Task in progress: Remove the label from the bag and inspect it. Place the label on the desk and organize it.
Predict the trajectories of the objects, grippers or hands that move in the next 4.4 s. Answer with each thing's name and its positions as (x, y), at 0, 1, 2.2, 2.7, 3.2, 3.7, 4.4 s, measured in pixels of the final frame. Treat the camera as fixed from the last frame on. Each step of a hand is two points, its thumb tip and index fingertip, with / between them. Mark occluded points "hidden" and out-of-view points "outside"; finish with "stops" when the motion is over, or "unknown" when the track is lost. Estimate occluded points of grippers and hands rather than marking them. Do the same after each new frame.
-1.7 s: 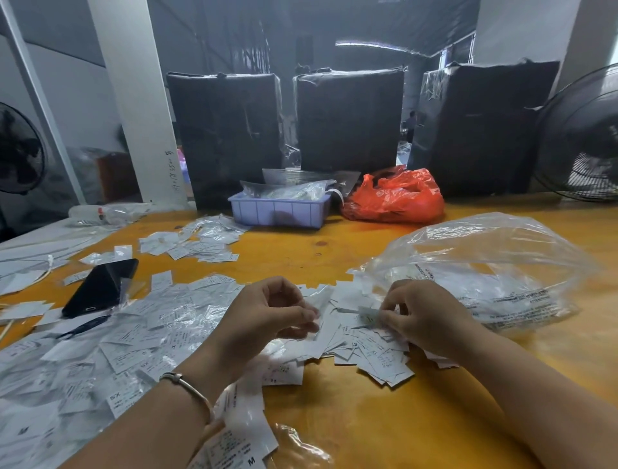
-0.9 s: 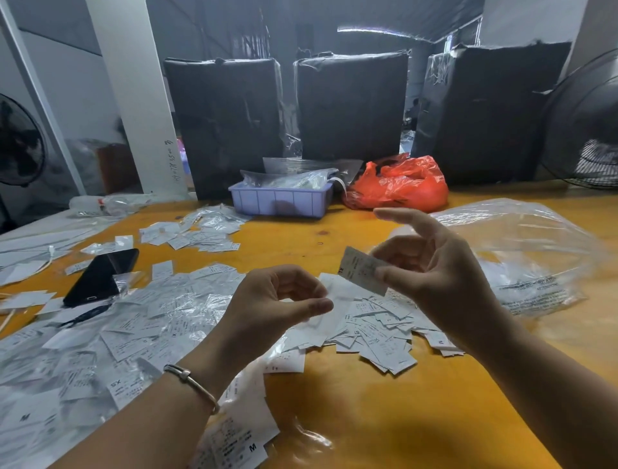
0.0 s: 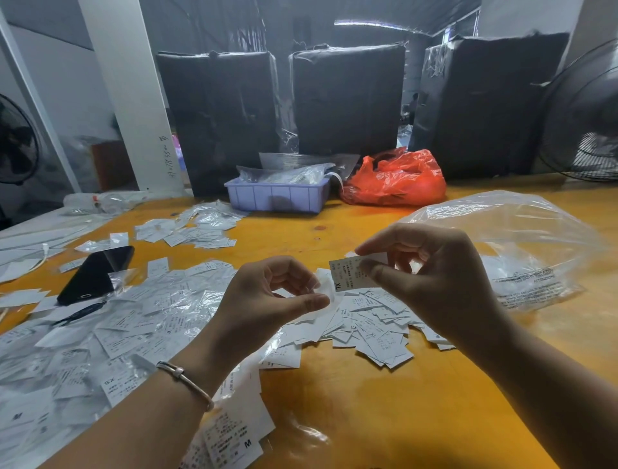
white printed label: (357, 272) (331, 287) hidden hidden hidden hidden hidden
small clear plastic sleeve: (323, 289) (330, 289) (269, 311) hidden hidden hidden hidden
small clear plastic sleeve: hidden hidden hidden hidden (419, 264) (347, 289) (325, 289)
left hand: (332, 303)/(317, 291) (328, 297)/(326, 295) (247, 295)/(272, 294) (269, 291)/(291, 294) (284, 287)/(303, 289) (326, 317)/(329, 309) (316, 300)/(324, 293)
right hand: (361, 265)/(356, 255) (354, 275)/(345, 266) (453, 270)/(448, 276) (446, 271)/(452, 271) (427, 246)/(421, 254) (361, 278)/(359, 279) (377, 289)/(404, 304)

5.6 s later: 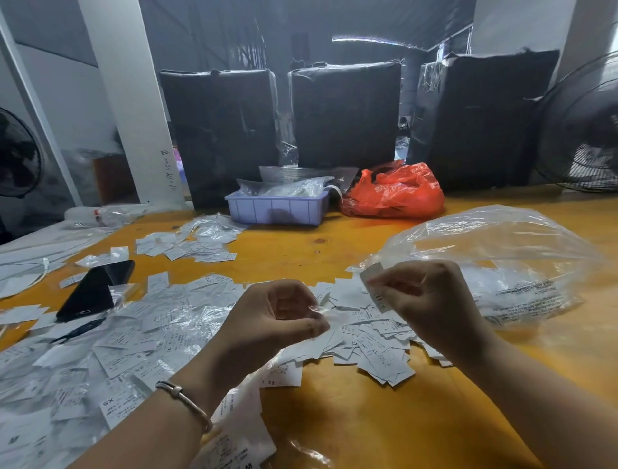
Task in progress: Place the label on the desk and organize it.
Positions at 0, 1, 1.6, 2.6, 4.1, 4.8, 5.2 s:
small clear plastic sleeve: (325, 311) (330, 318) (337, 324) (335, 323) (332, 318) (321, 333) (319, 347)
white printed label marked XL: (378, 286) (371, 269) (349, 283) (350, 276) (332, 312) (321, 331) (318, 350)
left hand: (326, 329)/(317, 317) (335, 327)/(328, 329) (340, 331)/(334, 332) (339, 333)/(331, 328) (335, 321)/(334, 319) (337, 323)/(336, 324) (337, 331)/(332, 329)
right hand: (378, 279)/(369, 284) (374, 272)/(361, 233) (348, 290)/(345, 241) (353, 287)/(356, 218) (354, 298)/(337, 287) (342, 318)/(327, 303) (342, 324)/(322, 322)

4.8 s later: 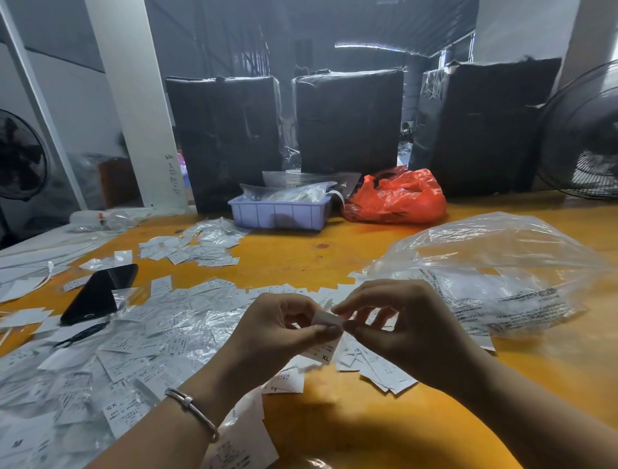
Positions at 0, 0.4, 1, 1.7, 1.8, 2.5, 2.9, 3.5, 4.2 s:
small clear plastic sleeve: (323, 339) (321, 353) (269, 332) hidden hidden hidden hidden hidden hidden
white printed label marked XL: (323, 337) (320, 356) (269, 324) hidden hidden hidden hidden hidden hidden
small clear plastic sleeve: hidden hidden hidden hidden (439, 281) (361, 311) (364, 310) (364, 310) (343, 317)
white printed label: hidden hidden hidden hidden hidden (307, 341) (320, 283) (348, 309) (351, 306)
left hand: (339, 330)/(338, 331) (340, 337)/(335, 335) (273, 294)/(280, 299) (334, 357)/(324, 334) (338, 368)/(327, 340) (314, 342)/(313, 347) (302, 286)/(304, 296) (320, 309)/(323, 314) (339, 328)/(334, 285)
right hand: (345, 325)/(330, 310) (344, 331)/(324, 329) (453, 284)/(457, 271) (449, 266)/(450, 269) (437, 267)/(443, 278) (375, 293)/(373, 297) (370, 296)/(372, 302) (363, 281)/(351, 306) (342, 314)/(340, 324)

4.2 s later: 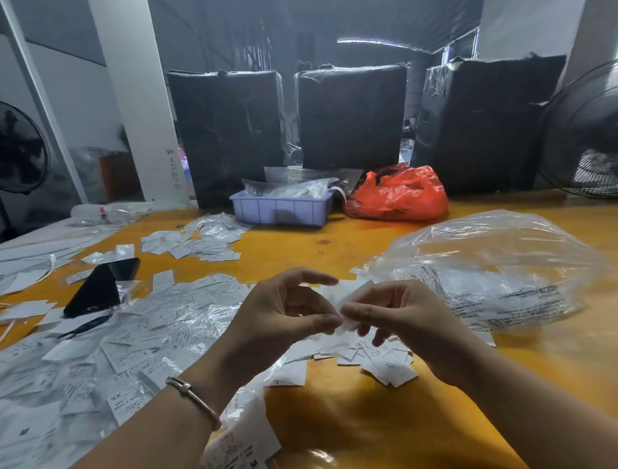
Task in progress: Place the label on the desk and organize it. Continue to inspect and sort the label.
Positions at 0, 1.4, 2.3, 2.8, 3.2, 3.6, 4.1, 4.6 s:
small clear plastic sleeve: (346, 311) (330, 322) (343, 320) (344, 329) (346, 319) (338, 330) (294, 323) hidden
white printed label: (353, 301) (377, 270) (360, 288) (359, 315) (349, 315) (338, 330) (294, 323) hidden
left hand: (342, 322)/(337, 280) (337, 317)/(331, 317) (347, 335)/(339, 327) (348, 334)/(343, 335) (342, 325)/(338, 331) (344, 328)/(338, 334) (293, 306)/(313, 309) (265, 307)/(286, 309)
right hand: (345, 308)/(342, 318) (390, 261)/(381, 268) (366, 283)/(361, 278) (362, 311)/(353, 308) (365, 290)/(360, 284) (353, 302)/(350, 291) (427, 280)/(421, 273) (452, 287)/(450, 292)

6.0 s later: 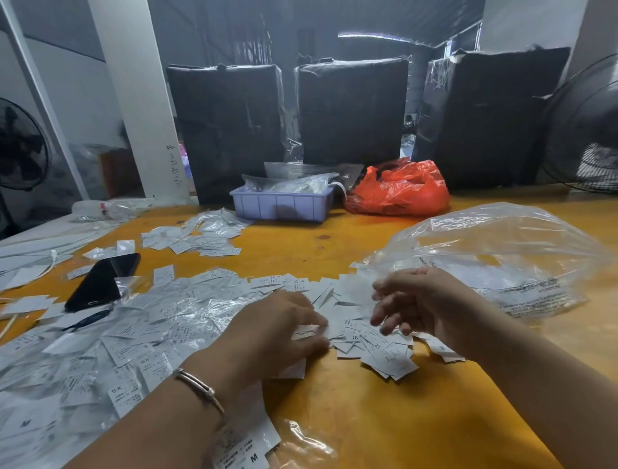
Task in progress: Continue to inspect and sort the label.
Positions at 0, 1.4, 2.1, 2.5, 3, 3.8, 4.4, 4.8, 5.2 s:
small clear plastic sleeve: (362, 291) (360, 308) hidden hidden hidden (388, 293) (356, 299) (345, 310) (343, 324)
white printed label: hidden (333, 328) (341, 309) (346, 307) (362, 278) (395, 285) (373, 305) (378, 314) (372, 330)
left hand: (333, 338)/(334, 315) (318, 319)/(336, 286) (337, 316)/(339, 318) (335, 318)/(325, 325) (326, 327)/(310, 323) (331, 306)/(328, 304) (328, 293)/(328, 299) (340, 315)/(334, 318) (340, 333)/(341, 327)
right hand: (370, 291)/(375, 301) (348, 305)/(346, 295) (349, 306)/(357, 313) (346, 311)/(363, 322) (375, 275)/(373, 286) (397, 268)/(411, 271) (358, 277)/(347, 296) (352, 307)/(355, 315) (340, 332)/(343, 319)

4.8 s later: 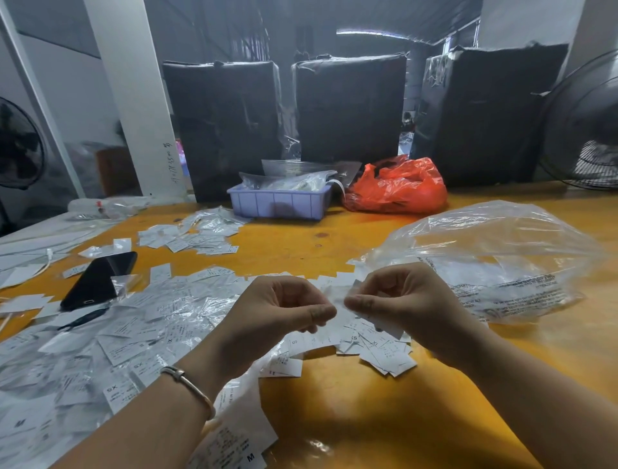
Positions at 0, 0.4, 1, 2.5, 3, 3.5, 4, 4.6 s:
small clear plastic sleeve: (341, 308) (339, 322) (326, 313) (322, 325) (264, 314) hidden hidden hidden
white printed label: (375, 311) (368, 327) (379, 260) (322, 327) (260, 310) hidden hidden hidden
white printed label: hidden hidden hidden hidden (311, 341) (333, 309) (330, 306) (326, 321)
left hand: (336, 313)/(330, 316) (337, 330)/(337, 325) (335, 309)/(327, 307) (336, 307)/(336, 312) (241, 290)/(258, 305) (319, 312)/(326, 306) (306, 298)/(326, 290) (322, 308)/(326, 299)
right hand: (348, 305)/(352, 313) (336, 329)/(339, 317) (369, 270)/(373, 266) (339, 304)/(333, 296) (317, 343)/(310, 321) (352, 298)/(343, 294) (464, 287)/(449, 295) (464, 277)/(459, 261)

